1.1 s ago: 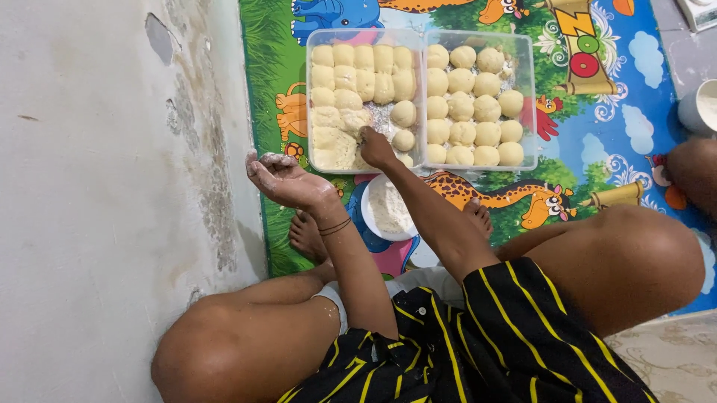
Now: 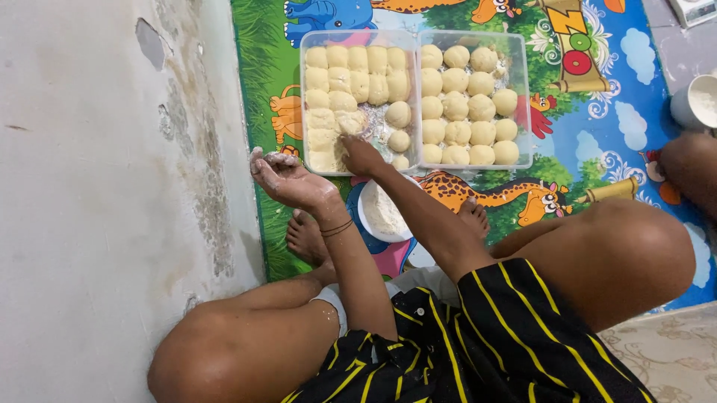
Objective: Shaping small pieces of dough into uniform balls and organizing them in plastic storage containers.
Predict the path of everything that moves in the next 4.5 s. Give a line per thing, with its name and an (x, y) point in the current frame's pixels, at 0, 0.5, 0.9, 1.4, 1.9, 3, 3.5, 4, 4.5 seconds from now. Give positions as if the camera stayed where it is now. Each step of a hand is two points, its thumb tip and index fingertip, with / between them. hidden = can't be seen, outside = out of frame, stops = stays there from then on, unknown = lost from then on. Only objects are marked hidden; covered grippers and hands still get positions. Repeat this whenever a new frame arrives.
left hand: (257, 165)/(257, 154) (259, 164)/(258, 152) (263, 163)/(264, 153) (315, 168)/(306, 178) (326, 171)/(326, 183) (314, 159)/(326, 164) (315, 160)/(325, 164) (322, 159)/(330, 161) (323, 157)/(332, 154)
right hand: (343, 156)/(342, 140) (343, 158)/(339, 151) (342, 155)/(341, 151) (349, 162)/(339, 151) (344, 166)/(337, 153) (344, 159)/(337, 158) (353, 143)/(346, 145) (347, 146)/(347, 137) (336, 152)/(338, 148)

